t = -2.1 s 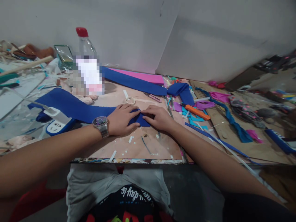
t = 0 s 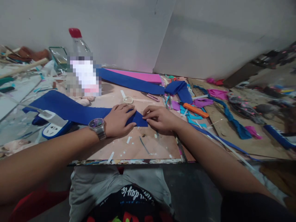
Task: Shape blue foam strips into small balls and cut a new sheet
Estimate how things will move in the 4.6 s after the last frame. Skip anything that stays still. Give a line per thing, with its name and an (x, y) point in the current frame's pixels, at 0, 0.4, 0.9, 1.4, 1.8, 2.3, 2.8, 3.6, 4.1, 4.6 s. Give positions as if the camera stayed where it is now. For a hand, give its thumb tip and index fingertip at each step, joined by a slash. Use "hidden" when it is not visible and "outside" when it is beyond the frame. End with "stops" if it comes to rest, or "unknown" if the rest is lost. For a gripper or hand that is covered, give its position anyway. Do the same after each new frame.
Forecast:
left hand: (136, 123)/(137, 111) (136, 124)/(138, 109) (135, 124)/(138, 113) (136, 124)/(138, 110) (136, 124)/(137, 117) (135, 124)/(138, 116) (135, 124)/(140, 115) (133, 123)/(142, 118) stops
right hand: (148, 120)/(143, 122) (152, 120)/(142, 122) (149, 115)/(139, 118) (148, 116)/(138, 119) (147, 116)/(138, 119) (148, 117)/(138, 118) (150, 117)/(141, 121) (149, 117)/(142, 116) (148, 118)/(142, 119) (147, 121)/(141, 119)

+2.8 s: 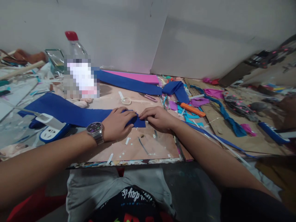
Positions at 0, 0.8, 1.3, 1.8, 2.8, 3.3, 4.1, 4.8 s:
left hand: (133, 125)/(138, 115) (132, 124)/(140, 118) (132, 124)/(140, 118) (132, 124)/(140, 117) (133, 116)/(133, 118) (136, 118)/(135, 117) (134, 115)/(136, 117) (130, 107)/(131, 107)
right hand: (148, 118)/(139, 121) (147, 118)/(140, 116) (146, 118)/(140, 120) (145, 121)/(140, 119) (141, 121)/(136, 118) (140, 121)/(138, 117) (141, 119)/(136, 116) (133, 117)/(133, 116)

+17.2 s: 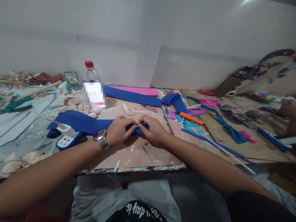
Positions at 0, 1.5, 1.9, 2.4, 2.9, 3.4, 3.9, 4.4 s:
left hand: (138, 126)/(138, 127) (133, 121)/(135, 123) (135, 124)/(134, 125) (136, 126)/(136, 127) (130, 127)/(136, 128) (136, 125)/(135, 130) stops

